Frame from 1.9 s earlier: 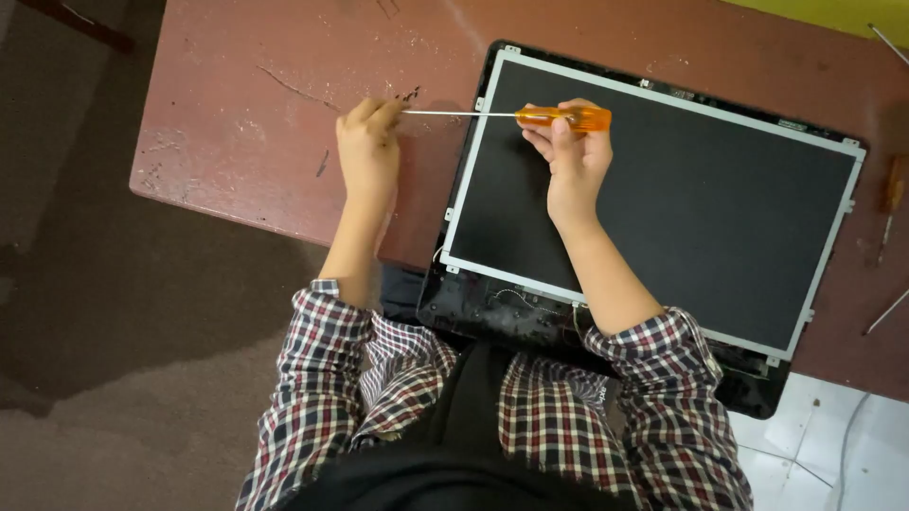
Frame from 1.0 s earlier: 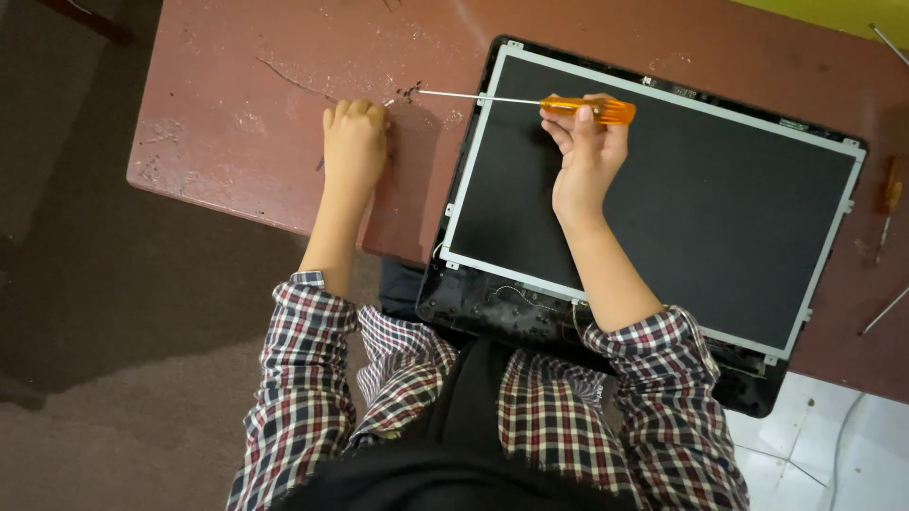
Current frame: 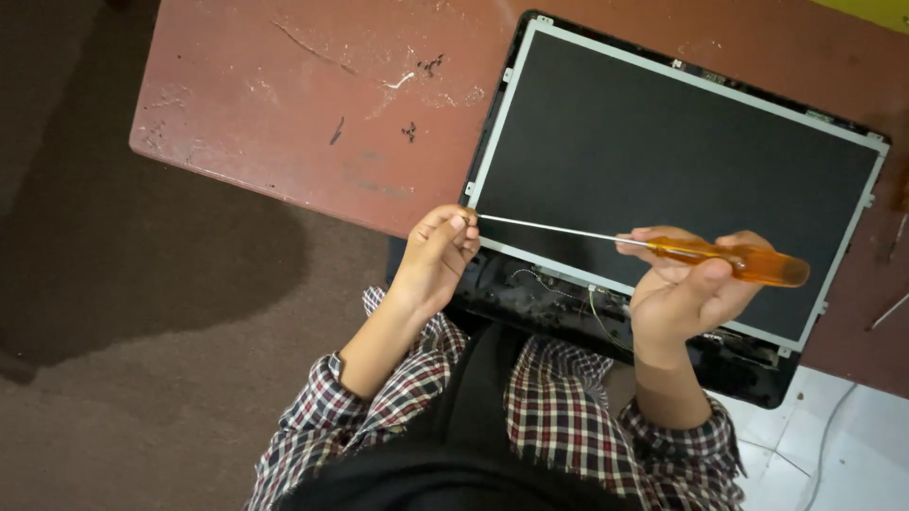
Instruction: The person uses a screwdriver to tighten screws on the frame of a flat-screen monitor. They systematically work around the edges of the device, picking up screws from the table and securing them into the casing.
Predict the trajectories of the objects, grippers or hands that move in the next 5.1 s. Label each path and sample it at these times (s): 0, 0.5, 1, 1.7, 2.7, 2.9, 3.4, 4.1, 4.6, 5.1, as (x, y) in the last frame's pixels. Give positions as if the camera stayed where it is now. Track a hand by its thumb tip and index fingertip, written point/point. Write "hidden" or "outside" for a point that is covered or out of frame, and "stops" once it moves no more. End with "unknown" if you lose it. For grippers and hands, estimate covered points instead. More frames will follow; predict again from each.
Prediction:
long screwdriver with orange handle: (652, 244) (656, 258) (652, 251) (654, 235) (565, 225) (562, 224) (520, 272) (509, 272) (500, 269) (491, 249)
small black screw: (473, 214) (474, 230) (470, 230) (476, 230) (472, 243) (471, 242) hidden hidden hidden hidden
left hand: (463, 217)/(464, 219) (464, 224)/(469, 225) (460, 228)/(462, 228) (469, 229)/(470, 222) (444, 258)/(470, 243) (444, 258)/(468, 241) (440, 260)/(465, 245) (477, 261)/(473, 245) (462, 251)/(481, 246) (461, 240)/(473, 248)
right hand: (721, 268)/(730, 240) (730, 283)/(739, 248) (725, 270)/(735, 232) (623, 241)/(633, 224) (521, 229)/(513, 234) (519, 229)/(511, 233) (487, 257)/(475, 259) (480, 260)/(501, 269) (489, 272)/(476, 264) (476, 252)/(479, 249)

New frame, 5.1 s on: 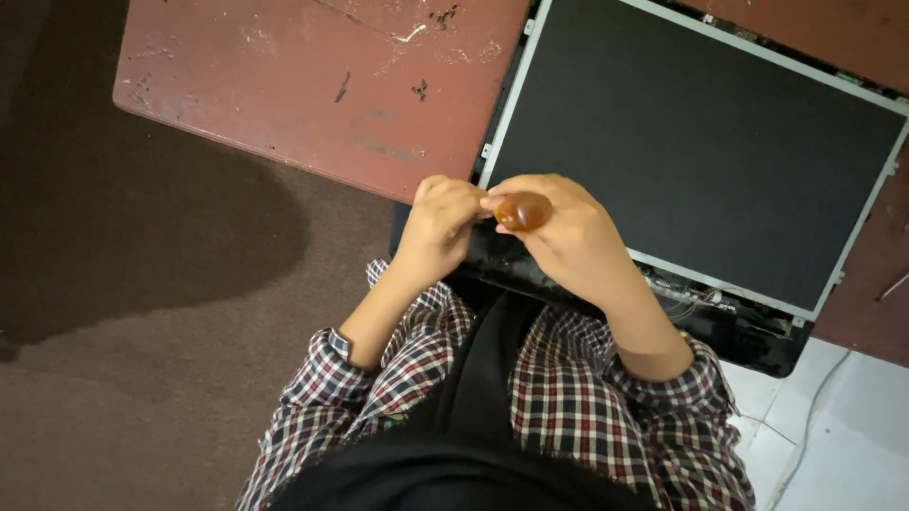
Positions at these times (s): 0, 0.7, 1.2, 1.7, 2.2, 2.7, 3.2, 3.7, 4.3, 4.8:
long screwdriver with orange handle: (511, 213) (520, 229) (527, 231) (527, 221) (515, 239) (526, 266) (647, 135) (592, 97) (599, 123) (591, 184)
left hand: (475, 205)/(489, 214) (497, 227)/(501, 202) (494, 222)/(505, 203) (471, 206)/(497, 220) (461, 215)/(495, 224) (489, 213)/(498, 225) (389, 78)/(399, 63) (422, 22)/(428, 29) (400, 65)/(402, 62) (423, 134)/(415, 136)
right hand: (495, 216)/(498, 212) (495, 222)/(508, 227) (490, 224)/(506, 227) (556, 236)/(609, 144) (549, 260)/(520, 264) (503, 307)/(596, 332) (724, 203)/(767, 176) (632, 144)/(640, 119) (661, 184)/(673, 156) (689, 236)/(692, 207)

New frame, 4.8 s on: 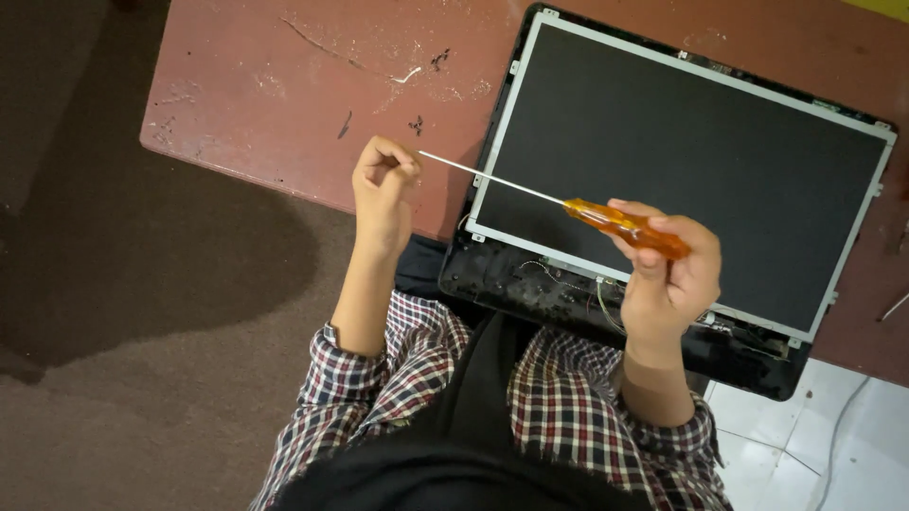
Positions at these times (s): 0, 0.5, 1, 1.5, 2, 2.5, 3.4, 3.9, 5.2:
long screwdriver with orange handle: (567, 206) (581, 218) (585, 221) (600, 234) (663, 233) (597, 111) (520, 153) (511, 164) (467, 153)
small black screw: (416, 155) (418, 165) (414, 168) (433, 188) (477, 206) (474, 179) (474, 180) hidden hidden
left hand: (416, 163)/(409, 165) (407, 168)/(402, 146) (415, 167)/(411, 161) (431, 185)/(427, 184) (480, 205)/(476, 201) (460, 190)/(471, 174) (446, 204)/(471, 179) (468, 192)/(473, 169) (478, 175)/(479, 181)
right hand: (654, 250)/(657, 224) (672, 264)/(673, 240) (678, 268)/(683, 242) (701, 278)/(734, 240) (563, 214)/(546, 213) (531, 136)/(521, 150) (505, 167)/(477, 172) (467, 180)/(504, 188) (478, 184)/(492, 178)

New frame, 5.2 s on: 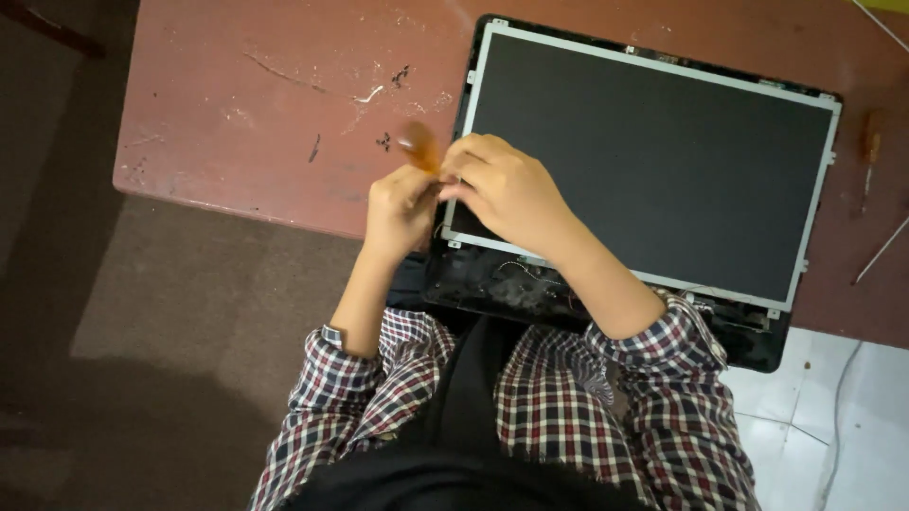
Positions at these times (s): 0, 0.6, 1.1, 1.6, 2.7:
long screwdriver with orange handle: (428, 160) (442, 179) (452, 188) (451, 175) (472, 179)
right hand: (442, 189)/(454, 182) (441, 193)/(455, 191) (441, 193)/(458, 190) (482, 175)/(430, 176) (465, 201)/(456, 123)

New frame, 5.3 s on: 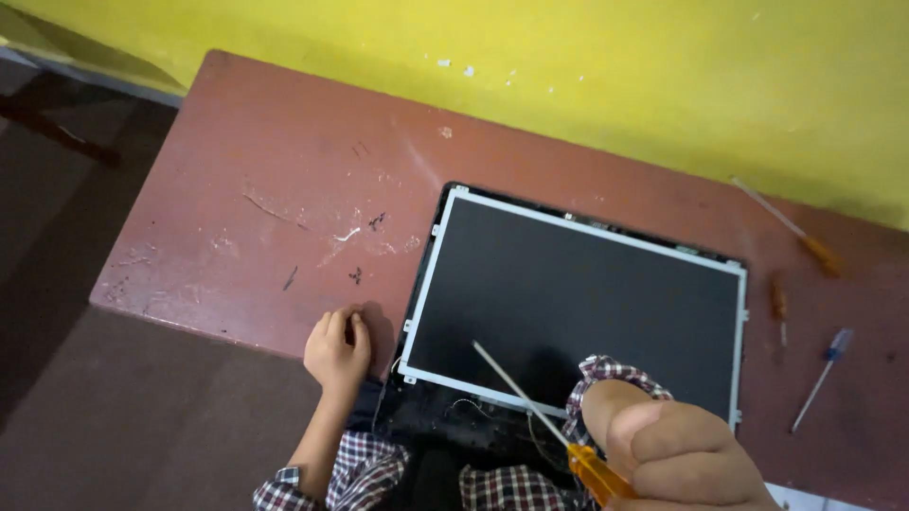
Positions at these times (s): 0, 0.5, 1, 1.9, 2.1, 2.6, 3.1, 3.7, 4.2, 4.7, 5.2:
long screwdriver with orange handle: hidden (597, 400) (565, 263) (451, 225) (449, 228) (450, 223) (455, 227) (455, 229) (499, 268) (526, 278) (583, 278)
flat-screen monitor: (568, 332) (568, 332) (568, 332) (568, 332) (568, 332) (568, 332) (568, 332) (568, 332) (568, 332) (578, 336) (592, 338)
left hand: (354, 316)/(358, 314) (346, 323)/(352, 318) (339, 315)/(344, 311) (347, 319)/(349, 316) (346, 319)/(349, 315) (347, 317)/(349, 315) (382, 240)/(370, 209) (379, 248)/(372, 236) (384, 258)/(372, 237) (421, 312)/(417, 313) (410, 293)/(403, 319)

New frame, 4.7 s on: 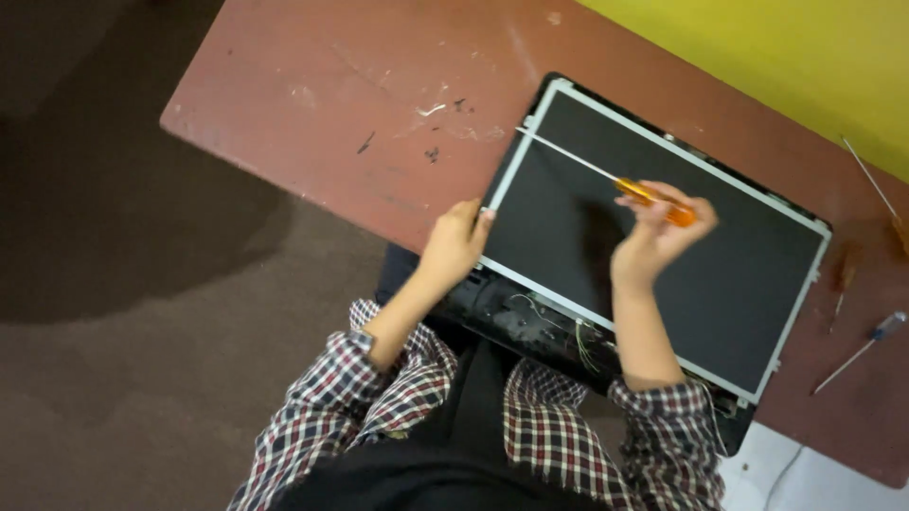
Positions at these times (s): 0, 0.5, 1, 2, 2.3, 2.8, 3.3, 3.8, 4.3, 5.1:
long screwdriver with orange handle: (618, 182) (671, 193) (673, 210) (660, 295) (658, 299) (665, 292) (673, 108) (656, 79) (642, 56) (636, 57)
flat-screen monitor: (643, 255) (664, 256) stops
small black screw: hidden hidden hidden (499, 255) (498, 258) (495, 243) (533, 125) stops
left hand: (489, 212)/(480, 215) (490, 185)/(474, 214) (422, 131)/(417, 137) (492, 256)/(494, 253) (494, 261)/(495, 255) (496, 250)/(495, 243) (530, 130)/(535, 124) (507, 138)/(540, 127) stops
right hand: (668, 203)/(691, 198) (725, 210)/(731, 210) (728, 230)/(740, 226) (743, 329)/(726, 286) (742, 337)/(723, 291) (692, 298)/(701, 281) (606, 108)/(590, 114) (599, 94)/(585, 104) (594, 82)/(579, 95) (587, 82)/(575, 97)

